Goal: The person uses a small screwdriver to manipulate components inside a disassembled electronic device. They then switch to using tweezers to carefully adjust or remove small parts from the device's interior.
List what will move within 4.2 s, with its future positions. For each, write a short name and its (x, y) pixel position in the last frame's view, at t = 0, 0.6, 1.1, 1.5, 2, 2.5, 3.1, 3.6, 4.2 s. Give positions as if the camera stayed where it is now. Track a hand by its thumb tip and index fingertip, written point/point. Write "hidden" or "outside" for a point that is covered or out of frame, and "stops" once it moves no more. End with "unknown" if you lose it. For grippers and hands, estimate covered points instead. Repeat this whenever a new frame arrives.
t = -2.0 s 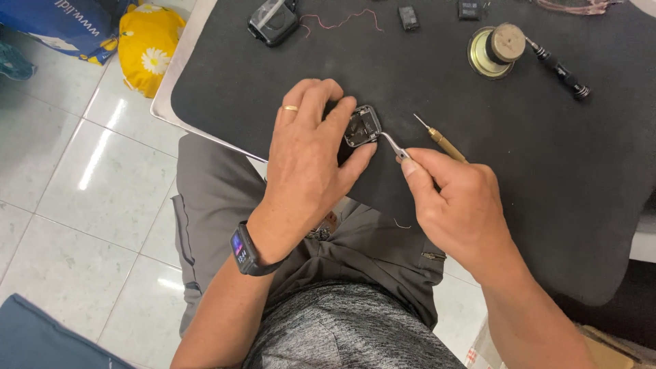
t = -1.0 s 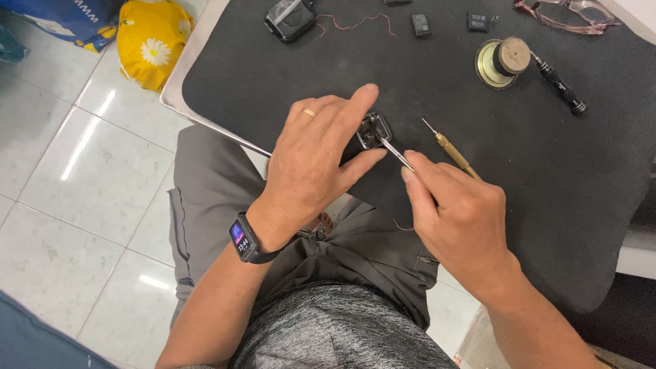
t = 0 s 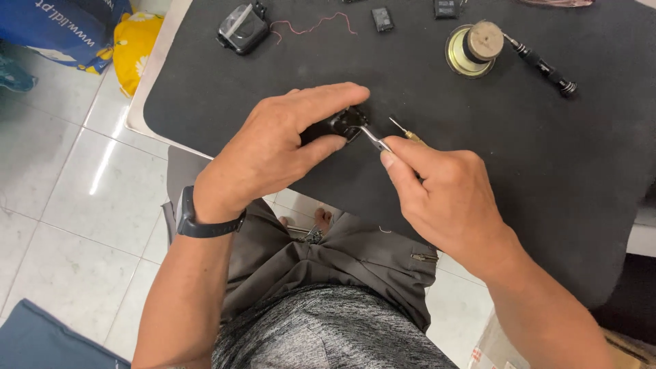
opened smartwatch body: (348, 123) (359, 131) (362, 137) (364, 140) (363, 133) (360, 128) (351, 141) (351, 135) (348, 136)
curved metal tweezers: (390, 154) (394, 151) (393, 152) (409, 151) (422, 168) (429, 156) (429, 166) (412, 150) (413, 156)
left hand: (341, 140)/(365, 93) (335, 142)/(371, 106) (344, 140)/(368, 117) (348, 138)/(372, 125) (348, 130)/(365, 110) (352, 140)/(364, 96) (324, 135)/(320, 110) (341, 139)/(333, 133) (348, 149)/(347, 119)
right hand: (393, 155)/(387, 157) (405, 150)/(410, 170) (402, 153)/(417, 170) (409, 149)/(407, 165) (426, 172)/(424, 182) (433, 164)/(428, 146) (433, 170)/(429, 144) (409, 154)/(407, 134) (410, 160)/(411, 134)

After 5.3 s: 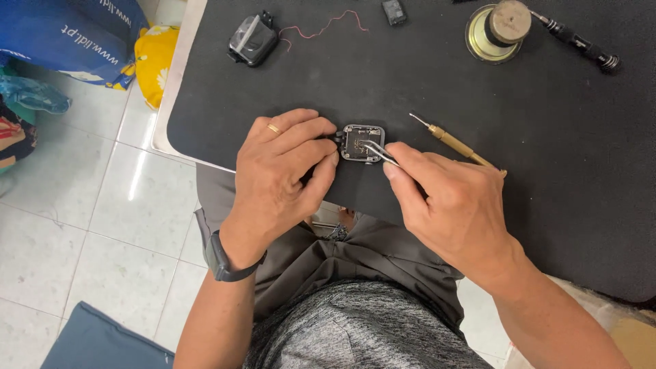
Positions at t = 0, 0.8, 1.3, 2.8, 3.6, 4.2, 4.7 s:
curved metal tweezers: (396, 163) (391, 166) (393, 156) (408, 154) (406, 177) stops
left hand: (332, 143)/(331, 156) (334, 134)/(343, 137) (339, 137)/(339, 139) (354, 159)/(344, 141) (350, 157)/(363, 131) (345, 155)/(360, 148) (346, 155)/(358, 151)
right hand: (398, 155)/(392, 155) (393, 154)/(391, 160) (397, 147)/(396, 157) (411, 153)/(407, 146) (406, 174)/(407, 176) (405, 171)/(411, 188) (407, 172)/(413, 192)

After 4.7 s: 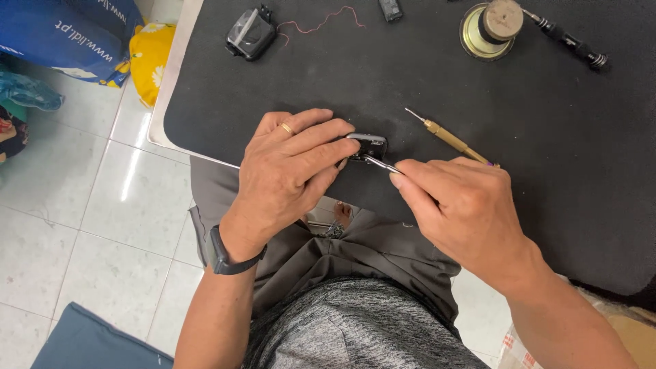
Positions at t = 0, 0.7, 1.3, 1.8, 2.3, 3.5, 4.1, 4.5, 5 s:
opened smartwatch body: (366, 147) (367, 148) (365, 152) (363, 153) (363, 150) (370, 146) (360, 153) (316, 128) (304, 124)
curved metal tweezers: (397, 171) (399, 173) (399, 175) (395, 176) (415, 180) (579, 91) (460, 189) (433, 190) (383, 177)
left hand: (343, 149)/(355, 144) (342, 148)/(355, 147) (341, 149)/(353, 156) (341, 149)/(353, 157) (338, 145)/(349, 151) (357, 140)/(355, 131) (341, 147)/(339, 148) (290, 121)/(301, 125) (280, 125)/(282, 128)
right hand: (403, 165)/(409, 185) (403, 167)/(407, 181) (402, 167)/(403, 177) (400, 168)/(400, 180) (418, 177)/(416, 173) (551, 95)/(532, 118) (430, 172)/(427, 172) (414, 171)/(403, 176) (360, 156)/(356, 156)

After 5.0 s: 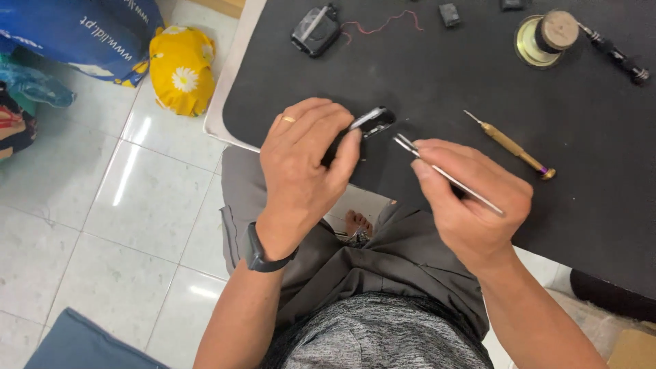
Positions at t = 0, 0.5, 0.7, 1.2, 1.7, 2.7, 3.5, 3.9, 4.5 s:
curved metal tweezers: (449, 176) (437, 160) (432, 162) (439, 155) stops
left hand: (348, 122)/(350, 125) (346, 123)/(343, 130) (347, 122)/(342, 136) stops
right hand: (423, 156)/(422, 155) (412, 139)/(409, 134) (410, 141)/(408, 135) (414, 136)/(410, 132) (413, 138)/(408, 130) (415, 135)/(412, 130) stops

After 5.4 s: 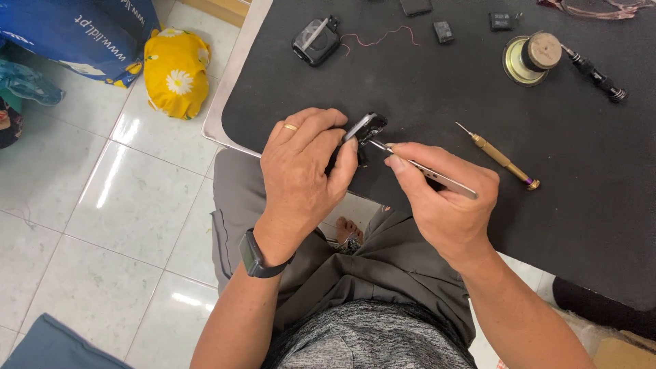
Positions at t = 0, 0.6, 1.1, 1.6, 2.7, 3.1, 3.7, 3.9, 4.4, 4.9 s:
opened smartwatch body: (365, 129) (365, 129) (365, 129) (365, 129) (366, 130) (365, 131) (366, 135) (364, 138) (371, 141) (371, 130)
left hand: (346, 131)/(341, 145) (346, 132)/(341, 144) (347, 132)/(341, 145) (347, 132)/(342, 144) (349, 133)/(342, 144) (349, 134)/(342, 146) (354, 142)/(344, 146) (350, 142)/(340, 151) (359, 145)/(349, 146) (360, 140)/(351, 152)
right hand: (400, 154)/(395, 150) (407, 152)/(402, 147) (408, 152)/(402, 147) (397, 154)/(397, 148) (411, 150)/(405, 146) (408, 153)/(403, 148) (403, 159)/(398, 151) (402, 158)/(399, 151) (400, 157)/(395, 149) (414, 152)/(406, 139)

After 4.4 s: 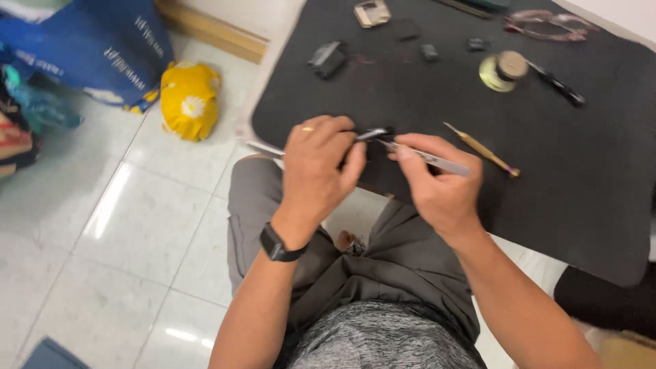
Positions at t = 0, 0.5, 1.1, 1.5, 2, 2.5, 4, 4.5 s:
opened smartwatch body: (374, 135) (373, 126) (371, 104) (373, 110) (363, 122) (362, 123) (410, 106) (423, 81)
curved metal tweezers: (425, 158) (426, 156) (427, 158) (434, 157) (426, 165) (417, 157) (543, 112) (540, 86)
left hand: (364, 139)/(355, 141) (364, 134)/(357, 146) (397, 112)/(362, 66) (364, 103)/(367, 98) (345, 126)/(353, 116) (338, 122)/(350, 113) (391, 105)/(407, 85) (408, 82)/(416, 70)
right hand: (398, 148)/(394, 140) (410, 141)/(403, 129) (407, 149)/(404, 139) (415, 144)/(414, 138) (404, 154)/(403, 147) (394, 150)/(393, 138) (548, 115)/(538, 106) (506, 98)/(502, 92)

